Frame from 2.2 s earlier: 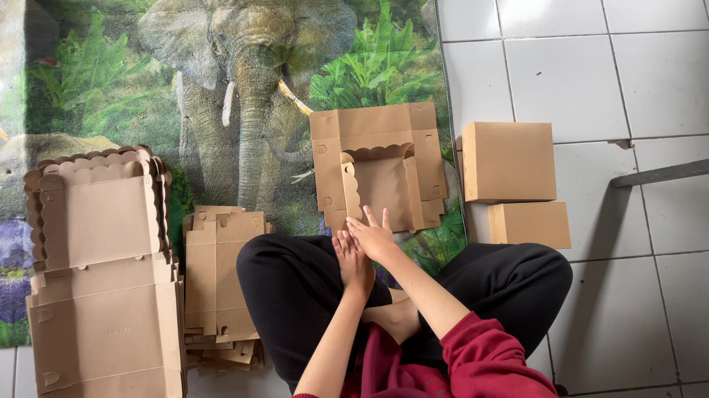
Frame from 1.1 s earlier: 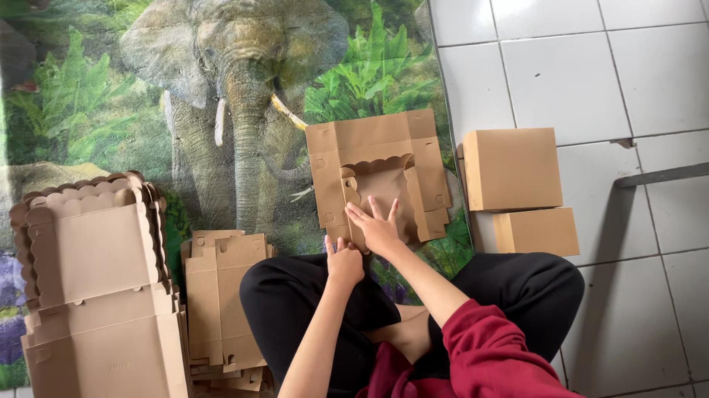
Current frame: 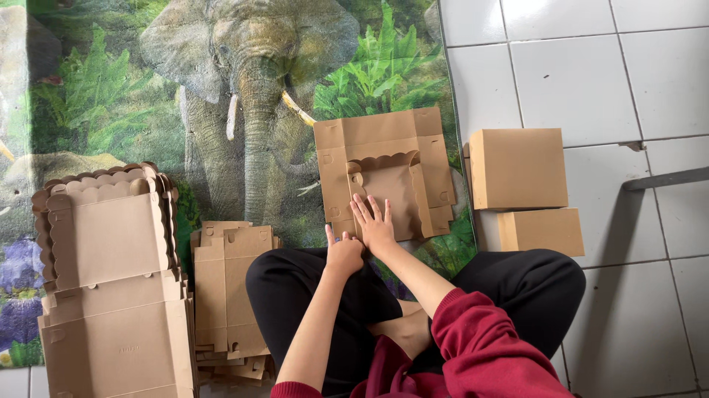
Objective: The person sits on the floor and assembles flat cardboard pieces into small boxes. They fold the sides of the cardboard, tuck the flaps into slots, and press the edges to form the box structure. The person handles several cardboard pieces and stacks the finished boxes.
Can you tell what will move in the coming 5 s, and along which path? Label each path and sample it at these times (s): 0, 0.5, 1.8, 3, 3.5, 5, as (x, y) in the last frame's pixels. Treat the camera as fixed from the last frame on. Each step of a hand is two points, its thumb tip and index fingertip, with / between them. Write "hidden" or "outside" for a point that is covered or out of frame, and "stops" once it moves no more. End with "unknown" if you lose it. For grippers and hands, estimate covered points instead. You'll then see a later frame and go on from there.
brown scalloped-edge cardboard box blank: (383, 177) (385, 181) (386, 178) (375, 187) (378, 191) (387, 206)
left hand: (358, 253)/(357, 241) (356, 263)/(361, 245) (364, 237)/(354, 230) (382, 257)/(381, 258) (383, 258)/(389, 254) (388, 253)/(381, 247)
right hand: (354, 237)/(352, 202) (369, 250)/(358, 228) (407, 283)/(392, 261) (388, 250)/(384, 256) (437, 200)/(444, 190) (447, 150)/(444, 127)

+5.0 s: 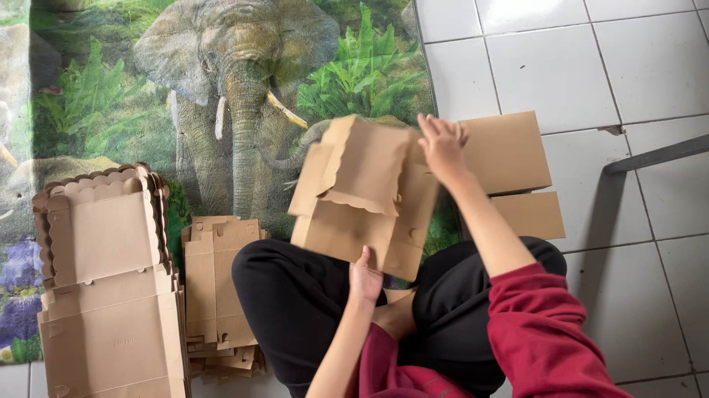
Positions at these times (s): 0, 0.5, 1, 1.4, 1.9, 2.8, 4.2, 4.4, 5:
left hand: (368, 241)/(361, 237) (397, 238)/(405, 245) (408, 264)/(412, 264) (349, 221)/(346, 206) (352, 200)/(353, 201) (367, 202)/(344, 176) (338, 229)/(339, 199) (337, 218)/(330, 196) (339, 210)/(320, 204)
right hand: (420, 140)/(416, 117) (412, 213)/(410, 184) (406, 213)/(398, 213) (405, 212)/(402, 213) (405, 200)/(402, 201) (403, 196)/(405, 193) (417, 213)/(413, 196) (404, 215)/(405, 204) (402, 213)/(403, 206)

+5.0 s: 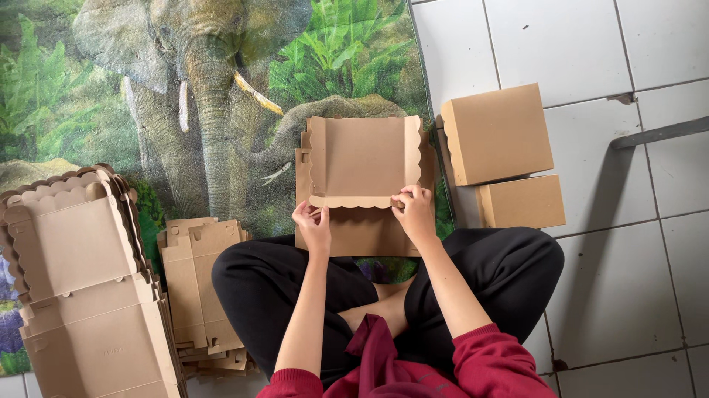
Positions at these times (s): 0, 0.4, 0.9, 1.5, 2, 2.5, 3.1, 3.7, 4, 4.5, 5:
left hand: (324, 209)/(303, 204) (327, 211)/(324, 204) (336, 215)/(333, 205) (329, 206)/(324, 188) (333, 200)/(334, 190) (334, 195)/(326, 182) (353, 212)/(362, 191) (351, 208)/(363, 191) (351, 208)/(362, 191) (350, 211)/(360, 191) (350, 218)/(360, 191)
right hand: (393, 210)/(393, 202) (393, 210)/(394, 202) (392, 208)/(392, 202) (391, 189)/(393, 193) (388, 189)/(397, 190) (390, 185)/(402, 183) (375, 207)/(360, 188) (381, 220)/(365, 184) (387, 223)/(374, 184) (399, 225)/(393, 188) (400, 225)/(391, 188)

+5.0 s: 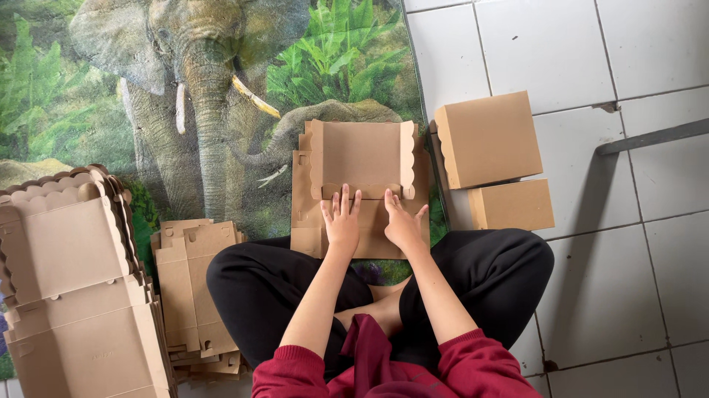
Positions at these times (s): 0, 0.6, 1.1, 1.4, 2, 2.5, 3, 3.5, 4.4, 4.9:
left hand: (347, 220)/(358, 193) (331, 217)/(332, 192) (331, 210)/(338, 193) (331, 211)/(338, 196) (332, 208)/(335, 192) stops
right hand: (397, 227)/(388, 191) (396, 229)/(389, 192) (365, 227)/(341, 195) (364, 224)/(342, 193) (367, 227)/(348, 196) (382, 227)/(365, 195) (394, 227)/(378, 195) (397, 228)/(383, 196) (391, 228)/(382, 195) (360, 226)/(341, 193)

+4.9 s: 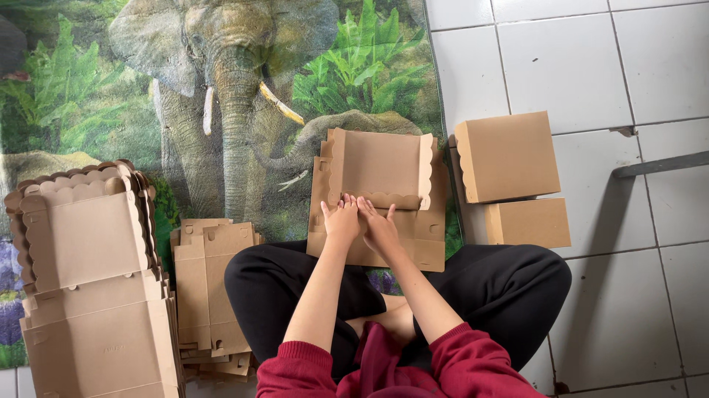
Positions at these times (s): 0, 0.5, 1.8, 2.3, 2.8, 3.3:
brown scalloped-edge cardboard box blank: (378, 199) (377, 199) (382, 200) (376, 200) (370, 128) (367, 109)
left hand: (348, 218)/(352, 198) (347, 219)/(351, 198) (350, 248)/(363, 239) (362, 252)/(368, 249) (360, 249)/(367, 245) (332, 227)/(340, 221)
right hand: (376, 233)/(360, 199) (389, 237)/(378, 201) (408, 245)/(399, 228) (404, 187)/(403, 196) (416, 91)/(417, 88) (417, 216)/(415, 208)

